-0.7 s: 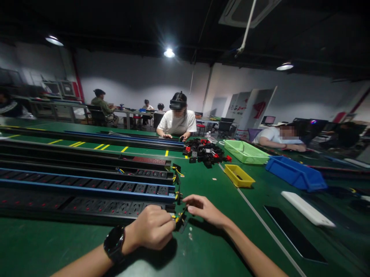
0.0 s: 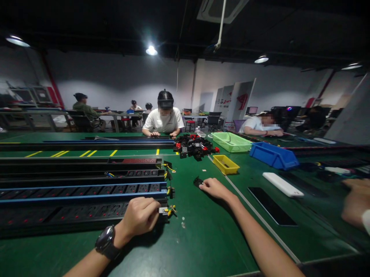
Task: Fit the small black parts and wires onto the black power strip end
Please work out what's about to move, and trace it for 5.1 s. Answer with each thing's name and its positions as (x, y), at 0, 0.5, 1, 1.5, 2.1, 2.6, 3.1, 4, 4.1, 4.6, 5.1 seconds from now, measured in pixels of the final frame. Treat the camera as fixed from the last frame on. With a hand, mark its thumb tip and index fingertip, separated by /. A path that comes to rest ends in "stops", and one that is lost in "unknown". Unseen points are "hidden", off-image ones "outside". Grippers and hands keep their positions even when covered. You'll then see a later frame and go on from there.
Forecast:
black end cap: (172, 192) (172, 192) (172, 192) (172, 192) (172, 192) (172, 192) (172, 192) (172, 188) (175, 184) (189, 180) hidden
right hand: (201, 185)/(207, 192) (175, 217)/(170, 208) (173, 214)/(173, 212) (175, 213)/(164, 209) (173, 210)/(169, 212) (177, 214)/(170, 213) (185, 212)/(178, 209) (172, 196)/(170, 190) (177, 192)/(175, 189) (192, 185)/(190, 185) (170, 188)/(172, 188)

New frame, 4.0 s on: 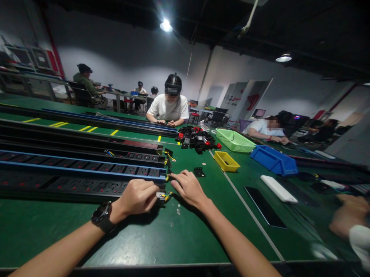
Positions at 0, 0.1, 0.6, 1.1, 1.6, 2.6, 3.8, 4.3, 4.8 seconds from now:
black end cap: (169, 175) (174, 172) (187, 170) hidden hidden hidden hidden hidden hidden
black end cap: (169, 162) (169, 162) (169, 162) (169, 162) (167, 163) hidden hidden hidden (188, 161)
right hand: (170, 183)/(168, 176) (175, 180)/(173, 176) (190, 175)/(187, 175) (168, 175)/(170, 175) (171, 162)/(172, 165) (182, 160)/(183, 163) (178, 152)/(178, 153) (178, 150)/(177, 151) (166, 156)/(167, 159)

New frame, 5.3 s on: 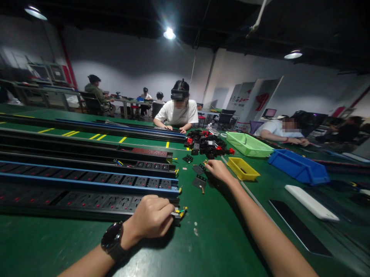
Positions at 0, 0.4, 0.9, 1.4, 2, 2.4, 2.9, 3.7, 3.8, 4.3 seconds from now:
short yellow wire: (205, 162) (212, 168) (224, 178) stops
left hand: (169, 210)/(168, 218) (169, 208)/(170, 215) (169, 206)/(171, 212) (169, 206)/(171, 211) (169, 207)/(171, 212) stops
right hand: (205, 165)/(205, 169) (216, 175)/(215, 178) (215, 173)/(215, 177) (206, 184)/(209, 185) (191, 196)/(188, 195) (188, 200)/(183, 202) (183, 207)/(177, 211) (192, 211)/(190, 207) (191, 199)/(186, 194) (182, 205)/(182, 201)

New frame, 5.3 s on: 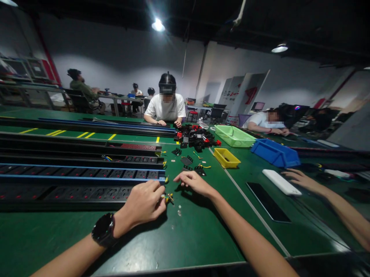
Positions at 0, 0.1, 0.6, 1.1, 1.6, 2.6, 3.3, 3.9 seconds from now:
black end cap: (200, 170) (200, 170) (200, 170) (197, 190) (180, 204) (170, 198) stops
right hand: (179, 175)/(175, 182) (189, 165)/(186, 172) (207, 169)/(200, 160) (199, 185)/(194, 185) (177, 205)/(179, 197) (173, 199)/(169, 196) (190, 176)/(185, 167) (208, 160)/(205, 163)

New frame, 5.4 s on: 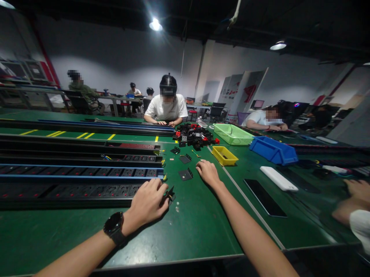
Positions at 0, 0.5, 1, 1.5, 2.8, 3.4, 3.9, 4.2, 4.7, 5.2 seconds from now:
short yellow wire: (202, 160) (202, 161) (201, 164) (201, 168) hidden (207, 172) stops
short yellow-green wire: (195, 153) (195, 153) (195, 153) (195, 153) (193, 154) (174, 159) (176, 164) (169, 166) (168, 167) (165, 180)
left hand: (167, 197)/(166, 192) (167, 198)/(166, 192) (167, 197)/(166, 192) (168, 197)/(166, 192) (170, 201)/(166, 195) (165, 175)/(167, 173) (170, 168)/(172, 170) (166, 166)/(168, 169) (162, 171)/(163, 174) (161, 172)/(163, 174)
right hand: (197, 167)/(197, 168) (199, 168)/(198, 168) (197, 166)/(195, 168) (198, 161)/(198, 160) (196, 156)/(195, 157) (169, 168)/(172, 169) (171, 166)/(172, 167) (167, 169)/(166, 167) (177, 167)/(176, 166) unknown

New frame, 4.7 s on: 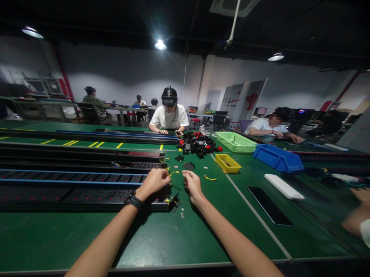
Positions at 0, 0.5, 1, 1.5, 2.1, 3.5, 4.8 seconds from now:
black end cap: (189, 181) (189, 181) (189, 181) (189, 181) (189, 181) (174, 183) (173, 183)
short yellow-green wire: (173, 173) (170, 186) (171, 188) (170, 184) (172, 182) (170, 178) (170, 184)
left hand: (168, 177)/(169, 180) (167, 179)/(169, 181) (168, 180)/(169, 183) (166, 178)/(171, 179) (167, 177)/(169, 178) (168, 181)/(171, 180) (162, 174)/(164, 174)

